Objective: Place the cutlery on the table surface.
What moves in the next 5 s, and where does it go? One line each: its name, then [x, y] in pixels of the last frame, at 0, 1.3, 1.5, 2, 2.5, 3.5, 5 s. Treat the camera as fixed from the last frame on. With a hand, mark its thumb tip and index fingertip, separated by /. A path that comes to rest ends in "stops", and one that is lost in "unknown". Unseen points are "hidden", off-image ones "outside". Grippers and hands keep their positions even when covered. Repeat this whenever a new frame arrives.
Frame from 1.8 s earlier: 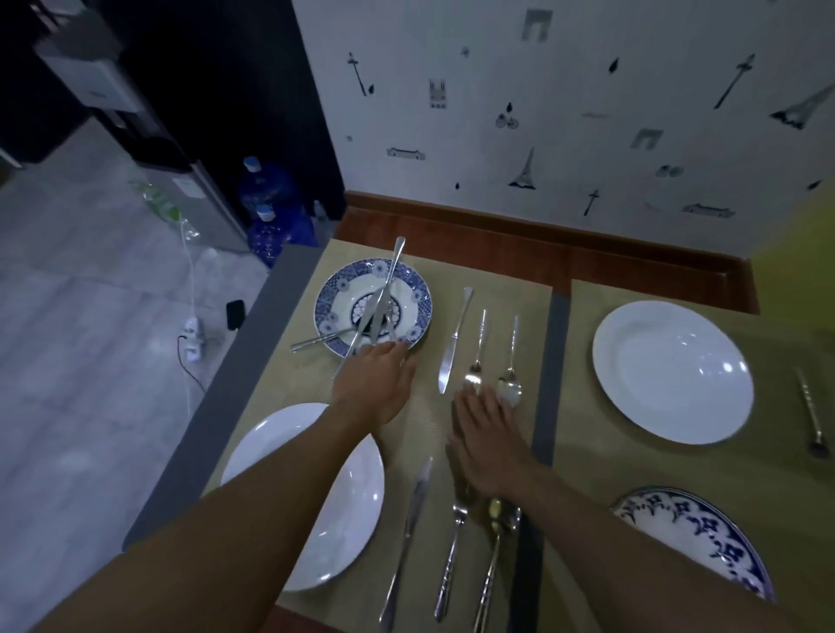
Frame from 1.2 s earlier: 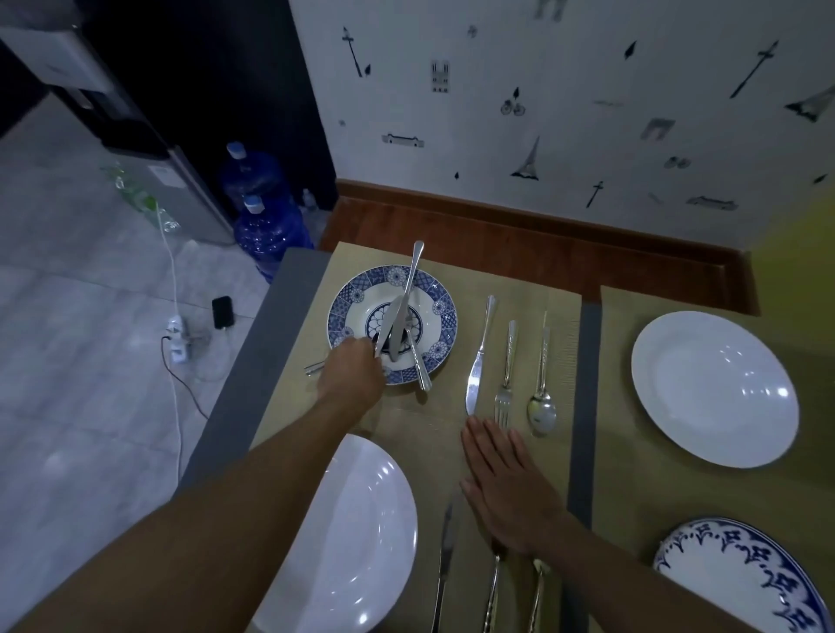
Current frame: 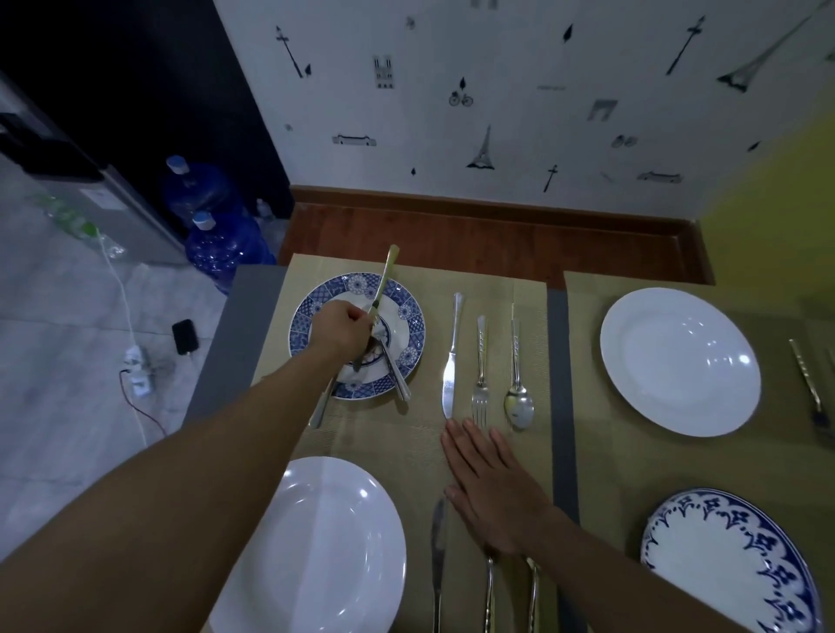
silver table knife: [376, 301] [684, 368] [744, 384] [791, 394] [777, 386] [774, 372] [776, 382]
left hand: [365, 314]/[366, 328] [686, 388]/[689, 389] [749, 402]/[744, 401] [793, 403]/[794, 406] [784, 405]/[770, 400] [791, 438]/[782, 358] [675, 408]/[642, 357]
right hand: [449, 485]/[451, 437] [770, 498]/[761, 438] outside/[829, 459] [831, 531]/outside [832, 529]/outside [830, 528]/outside [736, 401]/[722, 354]

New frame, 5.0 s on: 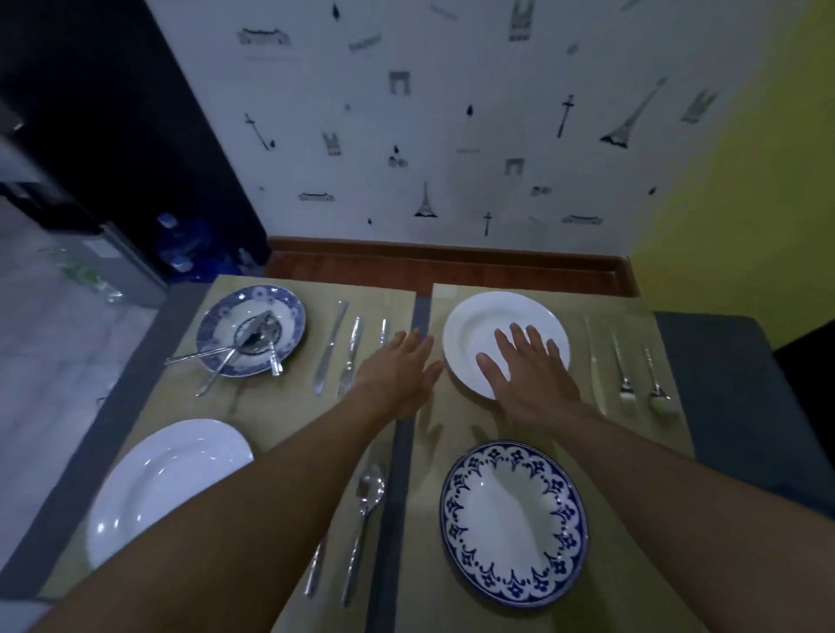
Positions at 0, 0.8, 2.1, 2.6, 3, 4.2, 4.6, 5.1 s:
silver spoon: [222, 350] [222, 350] [208, 338] [270, 341] [290, 342] [404, 375] [525, 424] [653, 502]
silver fork: [271, 347] [271, 347] [271, 347] [271, 347] [269, 350] [351, 365] [467, 406] [590, 482]
left hand: [441, 361]/[431, 330] [241, 358]/[240, 343] [198, 350]/[205, 355] [242, 347]/[245, 358] [268, 340]/[260, 353] [347, 370]/[352, 371] [464, 414]/[468, 416] [589, 476]/[593, 485]
right hand: [483, 354]/[498, 328] [292, 345]/[318, 345] [237, 347]/[252, 345] [272, 332]/[270, 338] [296, 334]/[292, 341] [407, 363]/[403, 369] [525, 410]/[518, 414] [644, 481]/[636, 488]

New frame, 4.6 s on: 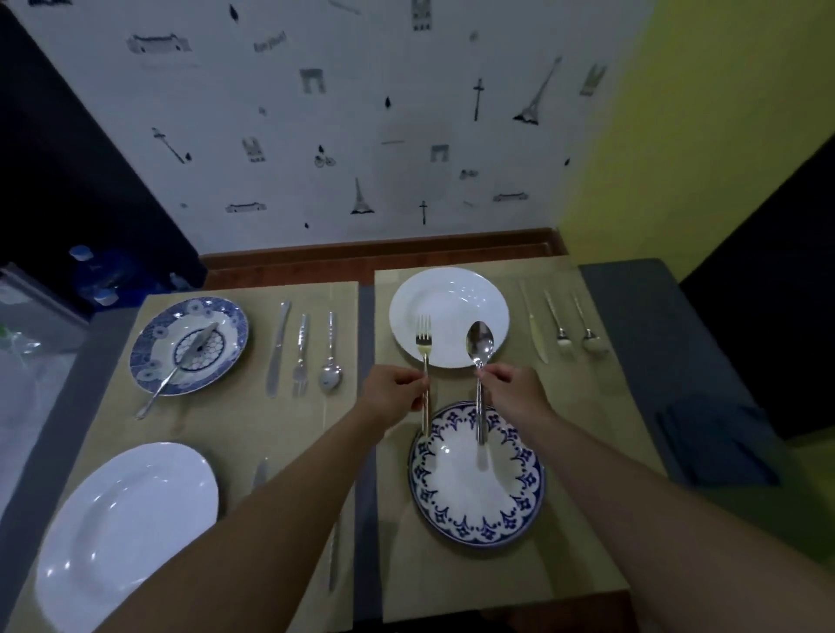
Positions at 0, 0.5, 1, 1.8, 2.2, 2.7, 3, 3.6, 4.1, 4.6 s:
silver spoon: [480, 381] [599, 429] [639, 466] [645, 468] stops
silver fork: [425, 375] [538, 423] [583, 458] [604, 473] [611, 481] [609, 473] stops
left hand: [424, 382]/[428, 385] [544, 417]/[549, 425] [595, 461]/[597, 469] [624, 485]/[606, 428] [627, 492]/[608, 434] [620, 461]/[608, 432] [574, 416]/[560, 384] [399, 387]/[385, 358] [252, 395]/[243, 375] [168, 382]/[169, 375]
right hand: [479, 369]/[473, 374] [592, 414]/[586, 421] [637, 454]/[630, 455] [641, 463]/[630, 421] [644, 465]/[632, 426] [647, 444]/[639, 412] [601, 407]/[611, 373] [431, 387]/[440, 346] [286, 420]/[296, 378] [213, 463]/[237, 417]

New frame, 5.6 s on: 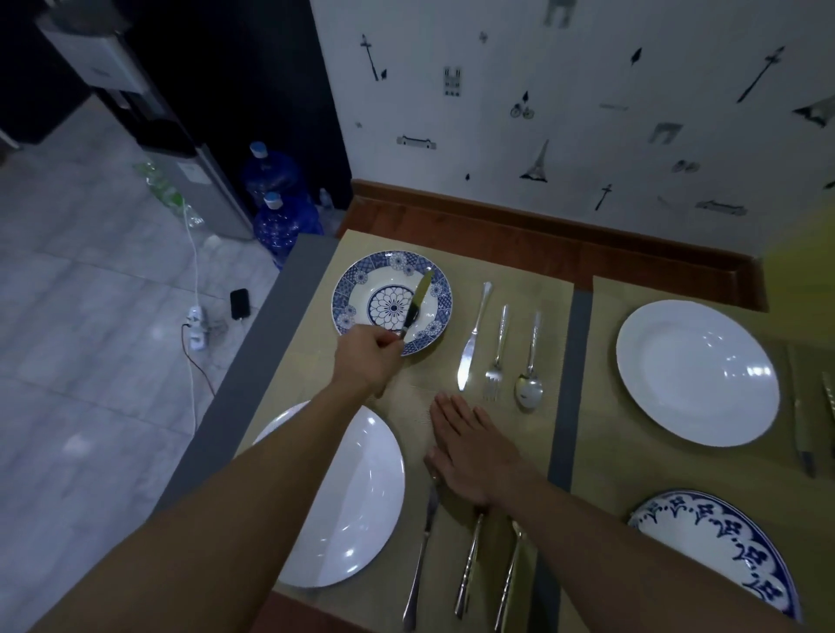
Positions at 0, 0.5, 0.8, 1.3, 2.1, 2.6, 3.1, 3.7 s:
silver table knife: [403, 332] [526, 380] [634, 424] [784, 528] [823, 618] [825, 630] outside outside
left hand: [398, 339]/[401, 340] [530, 394]/[524, 388] [640, 443]/[638, 441] [795, 545]/[794, 553] outside outside outside/[809, 580] outside/[811, 580]
right hand: [431, 442]/[433, 399] [578, 455]/[578, 408] [690, 494]/[694, 443] outside outside outside outside outside

